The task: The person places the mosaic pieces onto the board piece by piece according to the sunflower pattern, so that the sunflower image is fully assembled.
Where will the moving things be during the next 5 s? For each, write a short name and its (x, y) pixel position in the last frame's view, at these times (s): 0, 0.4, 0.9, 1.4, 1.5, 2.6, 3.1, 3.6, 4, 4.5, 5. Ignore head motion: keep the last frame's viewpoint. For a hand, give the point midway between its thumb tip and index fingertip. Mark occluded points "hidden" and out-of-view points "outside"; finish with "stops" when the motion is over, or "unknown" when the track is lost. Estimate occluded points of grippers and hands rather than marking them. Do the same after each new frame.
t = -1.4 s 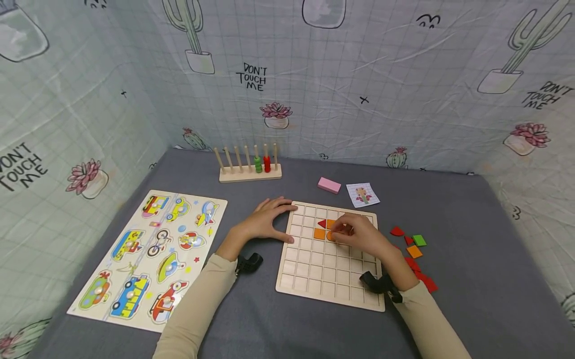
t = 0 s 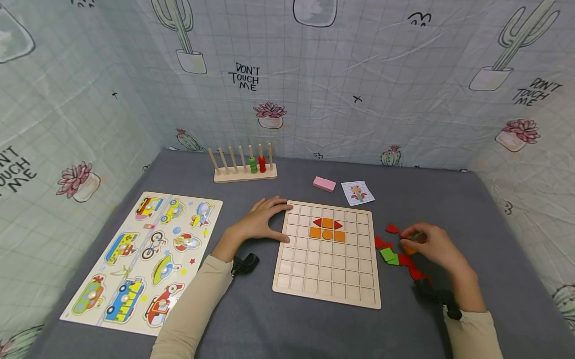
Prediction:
orange square tile: (410, 249) (408, 246) (406, 244) (404, 241) (401, 241) (356, 247) (334, 249) (327, 247) stops
right hand: (401, 241) (405, 248) (401, 246) (398, 243) (394, 243) (350, 250) (330, 252) (326, 252) (325, 251) (331, 251) (359, 246)

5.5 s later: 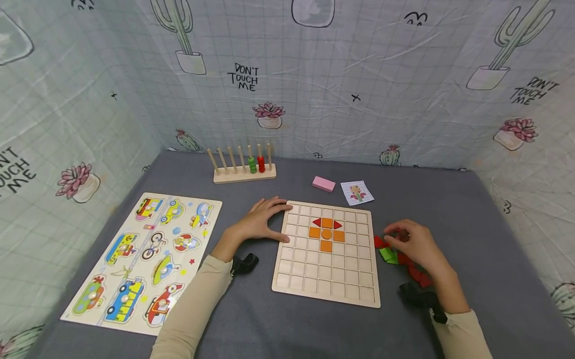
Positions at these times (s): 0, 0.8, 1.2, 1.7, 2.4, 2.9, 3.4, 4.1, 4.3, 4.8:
red triangle tile: (401, 234) (401, 236) (401, 236) (396, 237) (370, 242) (350, 248) (343, 247) (337, 248) stops
right hand: (385, 237) (396, 242) (396, 242) (390, 241) (364, 246) (345, 252) (338, 253) (336, 251) (336, 251) (360, 249)

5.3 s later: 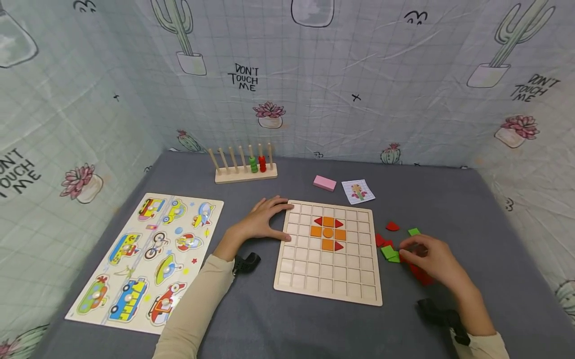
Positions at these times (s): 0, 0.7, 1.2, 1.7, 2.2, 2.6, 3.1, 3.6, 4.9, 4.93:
red triangle tile: hidden (411, 259) (414, 257) (415, 256) (404, 252) (381, 249) (351, 252) (322, 255) (315, 244) (315, 244)
right hand: (399, 252) (407, 261) (411, 260) (411, 258) (401, 255) (376, 254) (348, 257) (318, 259) (314, 248) (314, 248)

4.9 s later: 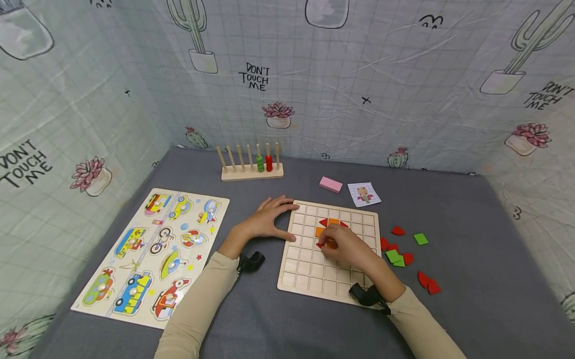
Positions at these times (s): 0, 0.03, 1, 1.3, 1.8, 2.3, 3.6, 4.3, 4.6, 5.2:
green square tile: (393, 255) (393, 255) (393, 255) (393, 255) (393, 255) (393, 255) (390, 253) (369, 257) (357, 260) (335, 261)
right hand: (319, 249) (320, 249) (341, 251) (358, 252) (380, 253) (388, 259) (389, 257) (368, 261) (355, 265) (335, 267)

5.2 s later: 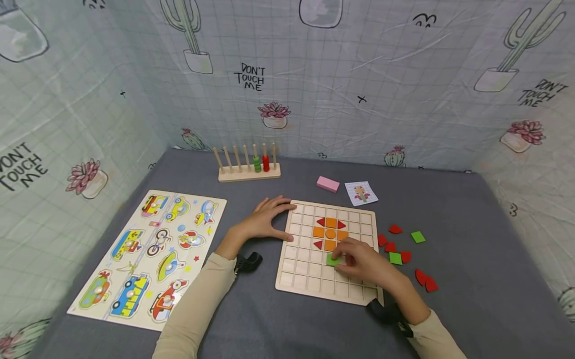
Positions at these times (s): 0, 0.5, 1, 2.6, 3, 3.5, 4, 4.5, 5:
red quarter-circle tile: (390, 247) (390, 247) (390, 247) (390, 245) (391, 244) (392, 243) (382, 246) (360, 255) (343, 262)
right hand: (332, 267) (330, 264) (340, 260) (386, 250) (389, 248) (388, 247) (376, 250) (355, 259) (341, 268)

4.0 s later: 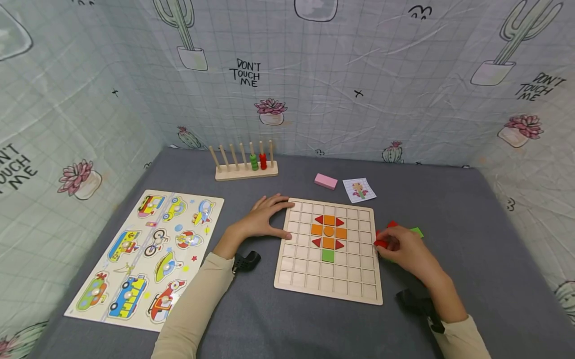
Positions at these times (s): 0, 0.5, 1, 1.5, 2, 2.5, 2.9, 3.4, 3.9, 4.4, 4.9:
red quarter-circle tile: (381, 243) (359, 253) (342, 260) stops
red quarter-circle tile: (381, 237) (381, 237) (381, 237) (381, 237) (381, 237) (381, 237) (381, 237) (382, 240) (384, 241) (374, 246) (358, 255)
right hand: (375, 247) (354, 257) (340, 265) (340, 266) (343, 262) (362, 249) (376, 242) (379, 243) (383, 244) (371, 249) (355, 260)

